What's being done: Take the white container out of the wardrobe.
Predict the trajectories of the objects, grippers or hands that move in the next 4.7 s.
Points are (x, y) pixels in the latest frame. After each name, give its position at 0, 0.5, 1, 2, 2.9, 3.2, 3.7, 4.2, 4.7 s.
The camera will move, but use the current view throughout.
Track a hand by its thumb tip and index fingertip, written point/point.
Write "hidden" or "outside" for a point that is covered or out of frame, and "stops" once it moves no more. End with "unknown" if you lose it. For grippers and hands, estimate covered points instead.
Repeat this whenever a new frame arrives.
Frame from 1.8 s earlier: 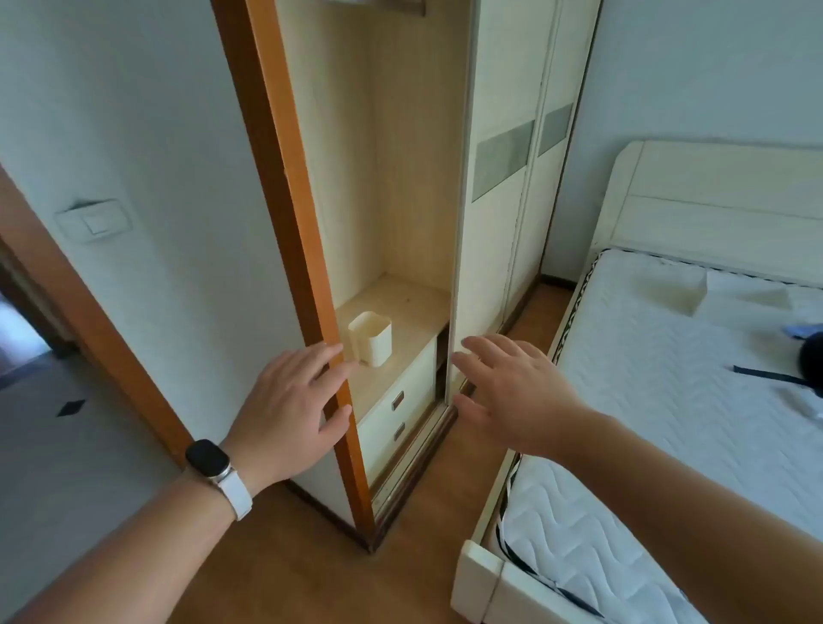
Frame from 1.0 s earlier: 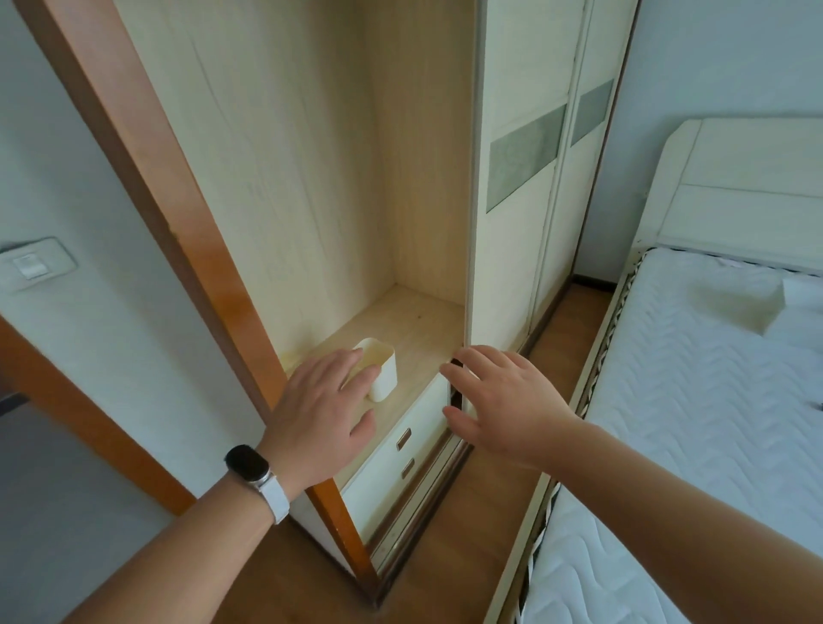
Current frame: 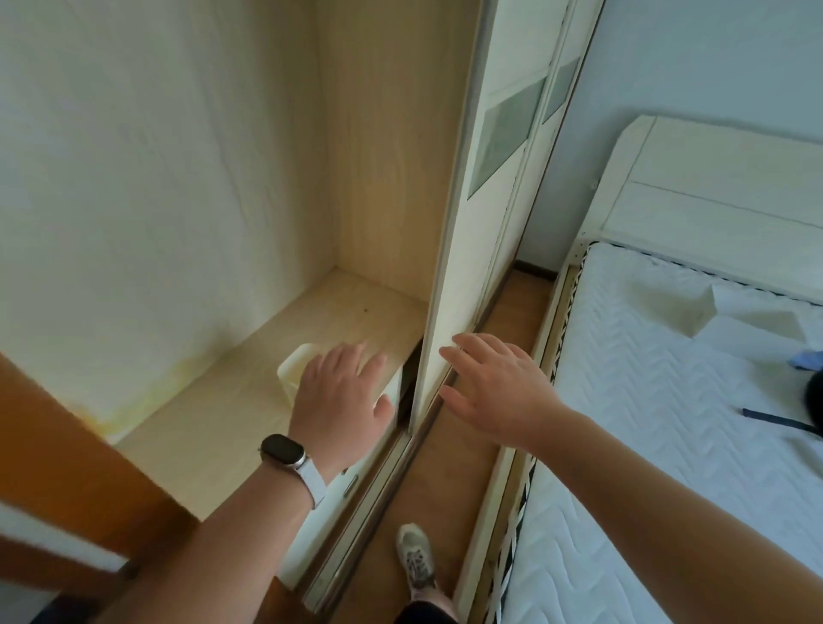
white square plastic container: (298, 371) (298, 371) (298, 371) (312, 378) (310, 371) (298, 369) (278, 383) (265, 382) (271, 416)
left hand: (374, 409)/(370, 374) (355, 352)/(346, 334) (319, 351)/(306, 350) (301, 384)/(299, 384) (304, 378)/(300, 376) (296, 377)/(288, 377) (280, 400)/(270, 397) (268, 406)/(256, 404) (301, 435)/(294, 429)
right hand: (440, 384)/(440, 343) (405, 311)/(398, 296) (356, 311)/(344, 300) (330, 359)/(327, 349) (334, 353)/(321, 341) (327, 349)/(309, 335) (315, 358)/(287, 344) (311, 358)/(278, 337) (323, 358)/(271, 359)

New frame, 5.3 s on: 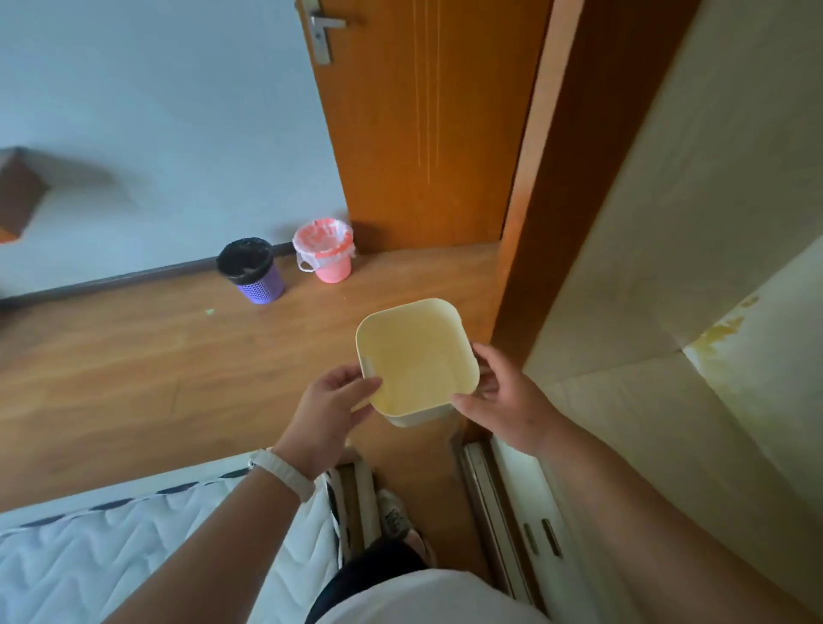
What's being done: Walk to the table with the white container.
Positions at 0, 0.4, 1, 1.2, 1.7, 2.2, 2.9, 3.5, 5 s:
white square plastic container: (417, 360) (326, 308) (196, 270) (158, 273) (136, 242) (145, 185) (58, 192) outside outside
left hand: (379, 384)/(381, 376) (299, 332)/(302, 330) (171, 298)/(177, 296) (145, 303)/(142, 303) (129, 265)/(130, 276) (139, 199)/(138, 217) (54, 218)/(54, 223) outside outside
right hand: (447, 396)/(462, 345) (351, 325)/(362, 286) (231, 280)/(230, 246) (201, 280)/(187, 246) (178, 237)/(155, 215) (180, 172)/(163, 171) (95, 183)/(73, 167) outside outside

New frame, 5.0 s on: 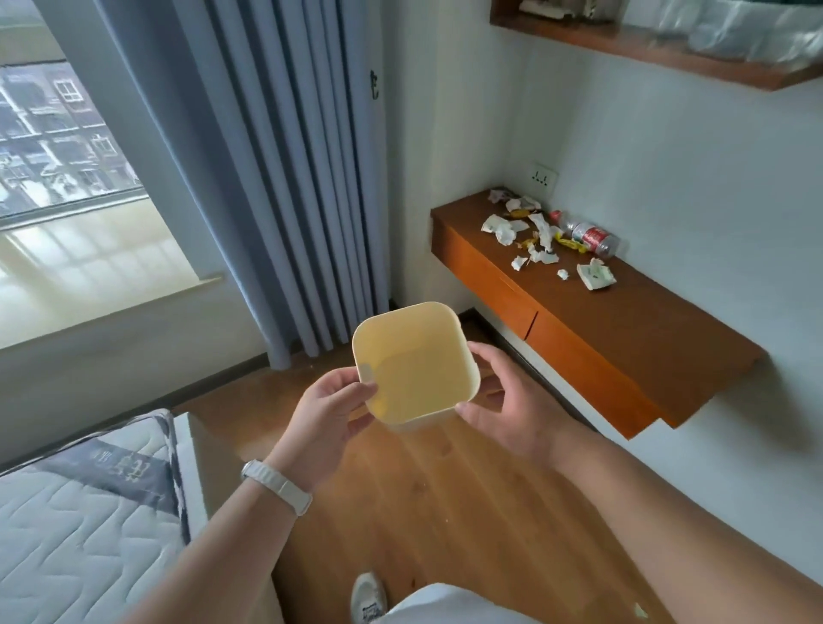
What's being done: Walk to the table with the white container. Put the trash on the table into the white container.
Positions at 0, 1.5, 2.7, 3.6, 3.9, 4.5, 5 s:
white square plastic container: (415, 364) (514, 202) (548, 174) (562, 201) (562, 201) (573, 196) (572, 192)
flattened paper cup with green print: (595, 274) (595, 274) (595, 274) (594, 264) (594, 267) (631, 193) (602, 167)
left hand: (372, 388)/(377, 380) (484, 208)/(487, 210) (523, 178)/(529, 176) (539, 194)/(541, 196) (540, 196)/(543, 196) (551, 191)/(554, 191) (553, 187)/(552, 188)
right hand: (457, 404)/(463, 343) (529, 215)/(545, 196) (557, 187)/(571, 176) (592, 265)/(606, 265) (599, 270)/(606, 266) (632, 211)/(639, 209) (603, 186)/(607, 185)

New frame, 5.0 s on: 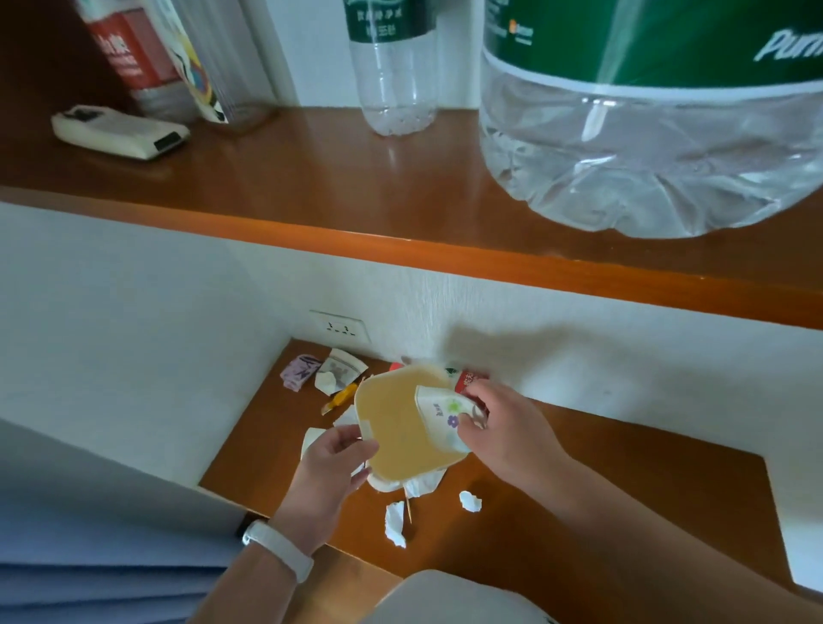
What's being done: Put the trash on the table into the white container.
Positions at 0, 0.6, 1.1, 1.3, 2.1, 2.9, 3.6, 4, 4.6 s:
white square plastic container: (409, 423) (396, 441) (376, 432) (374, 430) (386, 425) (385, 417) (387, 412) (402, 423) (389, 454)
flattened paper cup with green print: (445, 417) (392, 431) stops
small white tissue ball: (471, 502) (471, 502) (471, 502) (468, 501) (443, 411) hidden hidden hidden hidden
small crumpled paper scrap: (494, 433) (494, 433) (494, 433) (494, 433) (494, 433) (494, 433) (483, 454) (470, 399) hidden
left hand: (374, 442)/(372, 432) (363, 456)/(358, 447) (339, 450)/(335, 442) (335, 448)/(333, 438) (349, 437)/(347, 426) (349, 426)/(347, 418) (352, 422)/(349, 415) (367, 431)/(365, 422) (352, 457)/(347, 455)
right hand: (458, 408)/(459, 391) (435, 437)/(446, 421) (458, 497)/(459, 474) (465, 508)/(457, 481) (436, 425)/(436, 401) (470, 438)/(474, 417) (489, 451)/(485, 445) (470, 412)/(468, 393) (405, 421)/(403, 397)

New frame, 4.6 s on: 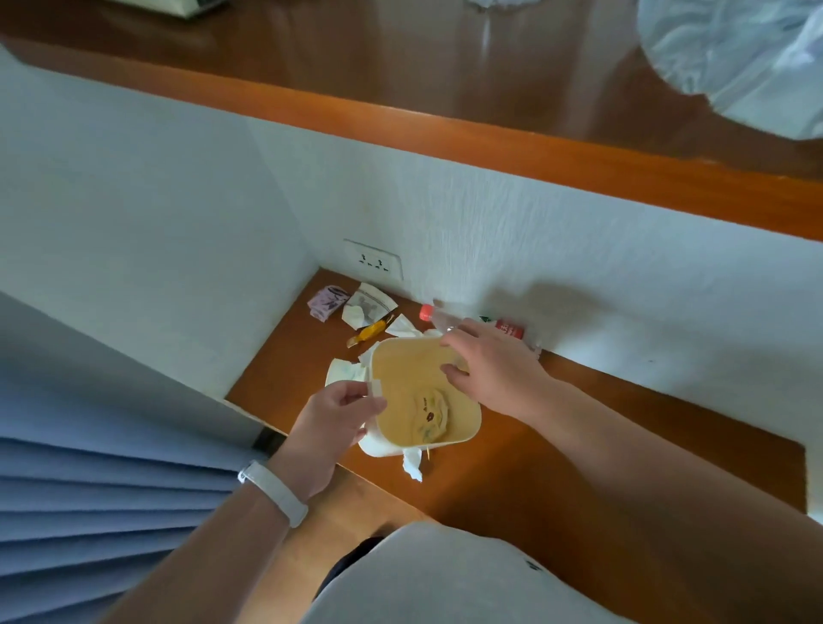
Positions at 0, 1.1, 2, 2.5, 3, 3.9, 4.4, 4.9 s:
white square plastic container: (422, 394) (327, 393) (342, 387) (319, 400) (308, 391) (313, 380) (303, 397) (301, 404)
wide crumpled white tissue: hidden (440, 420) (367, 347) hidden hidden hidden hidden hidden
short white tissue piece: (413, 464) (413, 464) (413, 464) (413, 464) (413, 464) (409, 415) (335, 359) hidden
left hand: (384, 393)/(378, 390) (285, 406)/(285, 402) (303, 392)/(300, 383) (277, 402)/(282, 394) (266, 397)/(270, 391) (270, 386)/(274, 376) (262, 401)/(266, 392) (255, 413)/(262, 403)
right hand: (442, 364)/(441, 339) (443, 418)/(445, 399) (364, 349)/(371, 341) (324, 369)/(339, 343) (398, 455)/(404, 425) (392, 408)/(391, 407) (327, 359)/(325, 359) (340, 361)/(345, 355)

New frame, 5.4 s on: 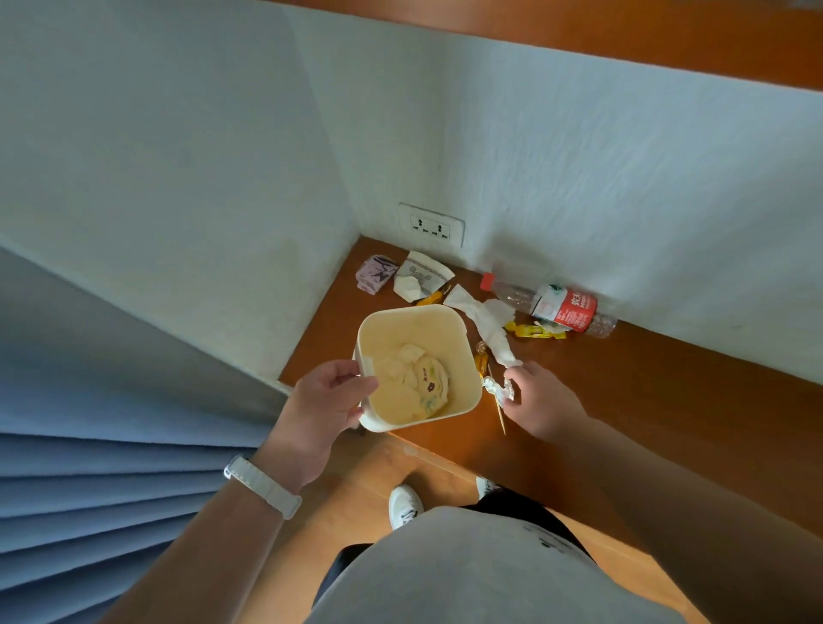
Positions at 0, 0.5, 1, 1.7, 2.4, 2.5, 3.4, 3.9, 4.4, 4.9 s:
white square plastic container: (418, 367) (430, 357) (435, 357) (435, 362) (402, 358) (402, 356) (418, 342) (421, 344) (397, 326) (393, 321)
twisted white paper scrap: (496, 389) (500, 394) (493, 319) hidden hidden hidden hidden hidden hidden hidden
long white tissue strip: (484, 323) (484, 323) (484, 323) (484, 323) (475, 305) (476, 305) (485, 292) (431, 318) (408, 331) (408, 331)
left hand: (371, 379)/(371, 373) (385, 370)/(383, 362) (393, 365)/(388, 356) (394, 371)/(389, 361) (359, 371)/(358, 367) (362, 370)/(360, 366) (385, 350)/(376, 343) (385, 353)/(377, 344) (361, 340)/(354, 333) (354, 339)/(348, 335)
right hand: (502, 394)/(504, 370) (511, 392)/(508, 390) (497, 326)/(496, 314) (455, 322)/(458, 300) (496, 346)/(500, 335) (493, 345)/(499, 337) (510, 315)/(516, 325) (441, 322)/(453, 329) (432, 317)/(442, 313) (496, 322)/(492, 306)

